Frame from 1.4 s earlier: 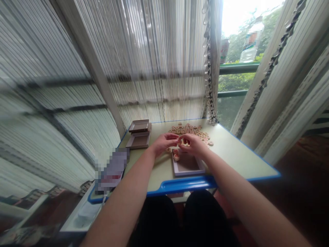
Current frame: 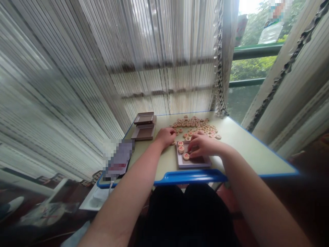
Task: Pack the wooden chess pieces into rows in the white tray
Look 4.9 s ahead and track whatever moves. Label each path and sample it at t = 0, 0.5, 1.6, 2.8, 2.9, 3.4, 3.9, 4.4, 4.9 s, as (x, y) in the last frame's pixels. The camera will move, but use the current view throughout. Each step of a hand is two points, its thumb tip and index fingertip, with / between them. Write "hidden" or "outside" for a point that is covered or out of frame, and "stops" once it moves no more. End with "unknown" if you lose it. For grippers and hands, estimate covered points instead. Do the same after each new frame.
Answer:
left hand: (175, 134)/(176, 134) (176, 134)/(177, 135) (177, 134)/(177, 135) (171, 133)/(171, 135) (171, 133)/(171, 135) (170, 133)/(170, 134) stops
right hand: (189, 157)/(190, 153) (186, 158)/(189, 152) (198, 130)/(194, 123) (197, 133)/(194, 130) (197, 133)/(194, 130) (197, 133)/(194, 131) (195, 128)/(195, 129) (203, 122)/(202, 125) (199, 123)/(200, 126)

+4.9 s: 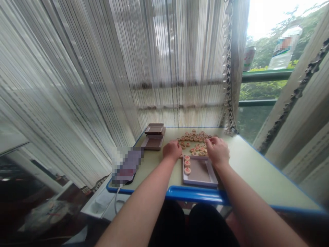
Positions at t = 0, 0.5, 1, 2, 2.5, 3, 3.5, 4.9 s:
white square tray: (199, 171) (199, 171) (199, 171) (199, 171) (199, 171) (199, 171) (199, 171) (200, 164)
left hand: (176, 144)/(177, 145) (176, 144)/(177, 145) (175, 144)/(176, 145) (188, 142)/(187, 143) (190, 143)/(188, 145) (189, 145)/(191, 146) (184, 144)/(187, 145) (182, 143)/(188, 139)
right hand: (206, 139)/(207, 142) (206, 140)/(207, 142) (209, 143)/(208, 143) (201, 147)/(200, 148) (202, 145)/(200, 143) (201, 146)/(200, 145) (204, 150)/(202, 150) (204, 153)/(202, 153)

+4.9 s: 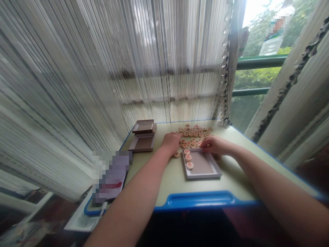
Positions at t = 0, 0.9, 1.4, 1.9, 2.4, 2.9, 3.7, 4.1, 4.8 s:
round wooden chess piece: hidden hidden (188, 139) (193, 139) (196, 153) (196, 153) (191, 159) stops
left hand: (177, 141)/(183, 136) (181, 139)/(183, 134) (190, 140)/(189, 134) (194, 139)/(193, 136) (182, 141)/(183, 142) (182, 147)/(181, 149) (183, 144)/(180, 148) (175, 133)/(173, 137) (171, 134)/(172, 131)
right hand: (202, 150)/(200, 150) (202, 143)/(198, 143) (194, 144)/(191, 140) (194, 144)/(192, 141) (198, 153)/(198, 152) (197, 156)/(195, 154) (192, 162)/(191, 160) (192, 158)/(189, 155) (195, 158)/(195, 158)

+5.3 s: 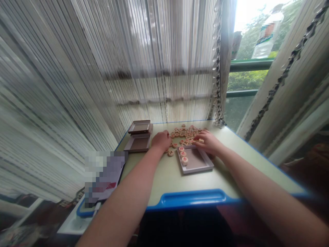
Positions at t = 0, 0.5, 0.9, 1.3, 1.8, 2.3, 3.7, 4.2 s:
left hand: (169, 137)/(168, 137) (172, 137)/(172, 138) (171, 137)/(170, 139) (170, 138)/(169, 139) (169, 139)/(169, 140) (165, 134)/(167, 135) (175, 129)/(176, 128) (181, 131)/(180, 131)
right hand: (194, 142)/(193, 142) (200, 141)/(196, 141) (200, 137)/(197, 137) (214, 134)/(213, 134) (209, 137)/(207, 137) (208, 132)/(209, 131) (200, 133)/(202, 133) (201, 134)/(202, 133)

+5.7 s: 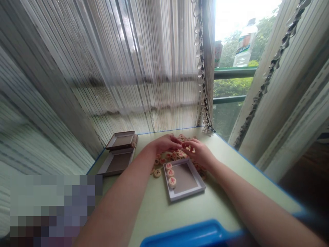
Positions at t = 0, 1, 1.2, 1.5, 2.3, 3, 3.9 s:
round wooden chess piece: (183, 146) (178, 174) (179, 178) (182, 187) (180, 192) (176, 191) (174, 195)
left hand: (183, 148)/(184, 146) (167, 146)/(165, 147) (161, 146)/(161, 148) (163, 153)/(163, 154) (165, 151)/(165, 152) (168, 157)/(168, 160) (170, 163)/(170, 165)
right hand: (184, 150)/(182, 147) (183, 177)/(181, 177) (183, 179)/(183, 177) (185, 189)/(185, 183) (189, 194)/(184, 192) (184, 193)/(183, 194) (187, 156)/(189, 157)

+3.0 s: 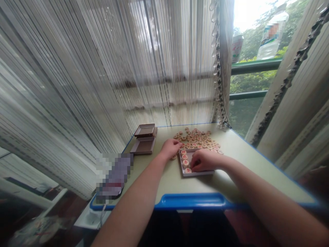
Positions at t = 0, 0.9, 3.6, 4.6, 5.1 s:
right hand: (194, 171)/(194, 172) (199, 145)/(201, 147) (200, 138)/(197, 138) (188, 133)/(188, 133) (194, 158)/(193, 157)

